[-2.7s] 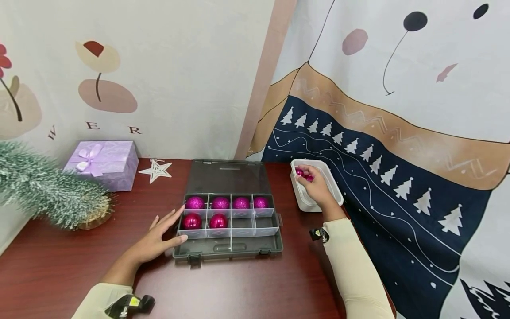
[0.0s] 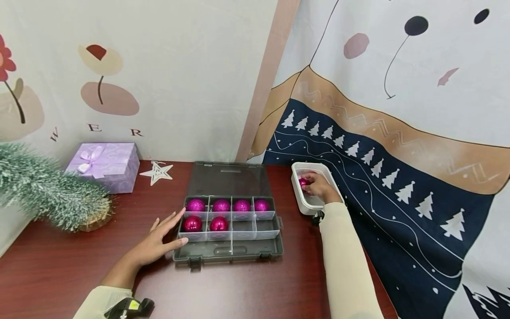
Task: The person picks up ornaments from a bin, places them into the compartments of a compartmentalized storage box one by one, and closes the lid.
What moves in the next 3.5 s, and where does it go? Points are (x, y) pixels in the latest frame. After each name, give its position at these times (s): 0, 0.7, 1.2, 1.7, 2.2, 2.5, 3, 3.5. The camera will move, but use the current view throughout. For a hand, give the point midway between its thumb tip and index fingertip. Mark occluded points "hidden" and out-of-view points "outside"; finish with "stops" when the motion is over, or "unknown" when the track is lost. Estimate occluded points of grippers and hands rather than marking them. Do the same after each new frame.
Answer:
shiny magenta ball ornament: (304, 183) (311, 178) (311, 178) (301, 181) (288, 184) (277, 188) (263, 196) (254, 203)
right hand: (296, 184) (304, 176) (304, 177) (294, 180) (282, 183) (271, 188) (256, 197) (247, 205)

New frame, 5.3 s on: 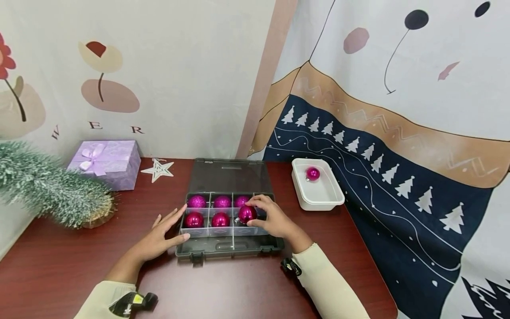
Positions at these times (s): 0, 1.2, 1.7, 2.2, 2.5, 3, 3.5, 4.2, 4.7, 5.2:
right hand: (239, 215) (240, 216) (261, 198) (292, 177) (301, 173) (307, 171) (307, 172) (302, 175) (300, 175) (300, 180)

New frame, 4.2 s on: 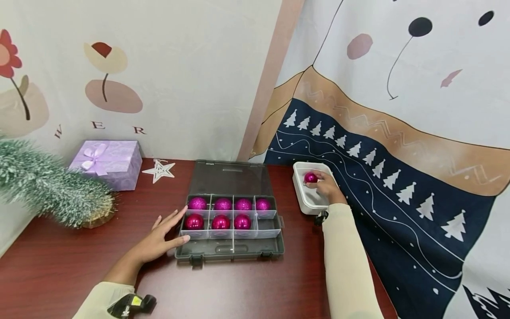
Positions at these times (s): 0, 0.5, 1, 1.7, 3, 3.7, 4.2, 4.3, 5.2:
shiny magenta ball ornament: (310, 179) (308, 178) (310, 183) (311, 175) (300, 188) (283, 202) (275, 212) (275, 213) (269, 219)
right hand: (303, 179) (301, 178) (301, 183) (305, 174) (294, 189) (278, 203) (267, 212) (267, 213) (261, 220)

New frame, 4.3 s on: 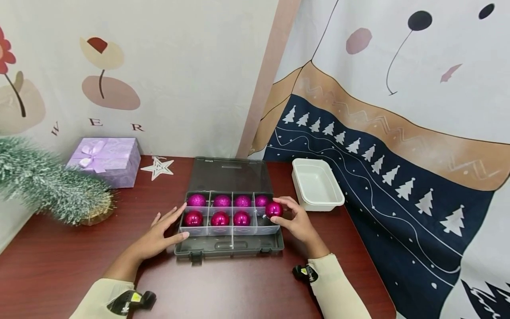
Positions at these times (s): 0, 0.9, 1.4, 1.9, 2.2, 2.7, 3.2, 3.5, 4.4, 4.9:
shiny magenta ball ornament: (274, 210) (269, 216) (267, 216) (265, 218) stops
right hand: (266, 210) (260, 217) (260, 217) (260, 217) (260, 216) (266, 203) (264, 192) (262, 192) (265, 192) (267, 191)

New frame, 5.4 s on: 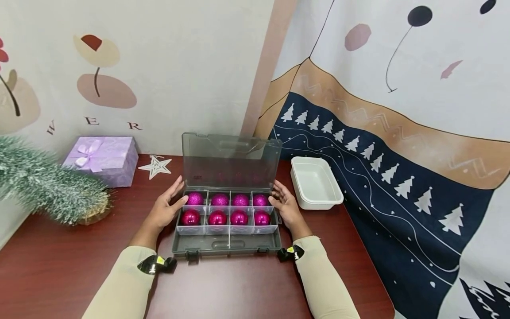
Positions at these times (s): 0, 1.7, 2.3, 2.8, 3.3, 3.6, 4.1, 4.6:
right hand: (265, 190) (276, 194) (273, 205) (270, 213) (269, 226) (266, 223) (262, 230) (260, 231)

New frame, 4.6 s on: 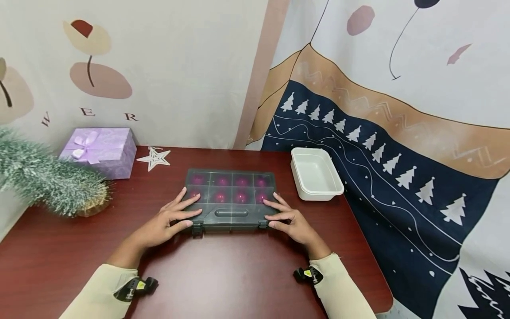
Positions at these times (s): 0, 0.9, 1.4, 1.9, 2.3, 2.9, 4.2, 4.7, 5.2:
left hand: (189, 219) (194, 228) (192, 226) (195, 226) (195, 221) (218, 224) (253, 220) stops
right hand: (260, 223) (259, 225) (258, 224) (256, 224) (256, 224) (257, 222) (264, 226) (260, 233) (259, 234)

